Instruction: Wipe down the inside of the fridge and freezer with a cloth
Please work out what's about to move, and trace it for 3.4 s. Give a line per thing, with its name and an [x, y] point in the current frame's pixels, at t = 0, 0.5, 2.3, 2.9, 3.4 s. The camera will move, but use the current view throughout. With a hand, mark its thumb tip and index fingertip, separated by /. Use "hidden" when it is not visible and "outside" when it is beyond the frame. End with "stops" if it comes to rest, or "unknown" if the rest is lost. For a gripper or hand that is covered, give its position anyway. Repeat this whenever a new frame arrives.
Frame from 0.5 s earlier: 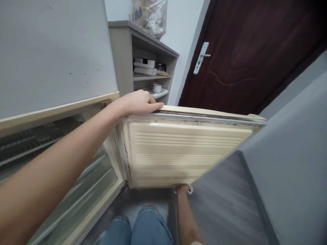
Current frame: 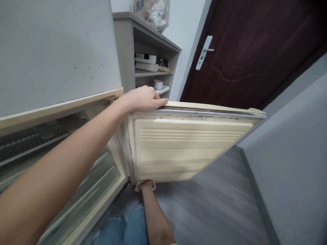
white cleaning cloth: hidden [137, 186] [237, 159] [134, 92] [185, 105]
freezer door with cream ribbed lining: [181, 143] [185, 148] [194, 159] stops
left hand: [168, 101]/[154, 112] [168, 99]/[156, 107] [131, 72]/[140, 76] [105, 53]/[114, 42] [111, 56]/[118, 56]

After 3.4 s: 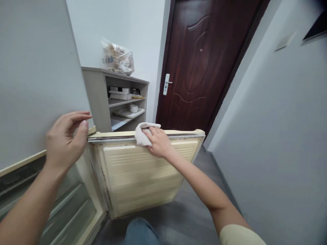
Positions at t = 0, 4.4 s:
freezer door with cream ribbed lining: [146, 174] [157, 143]
left hand: [86, 123]/[91, 118] [122, 128]/[126, 129]

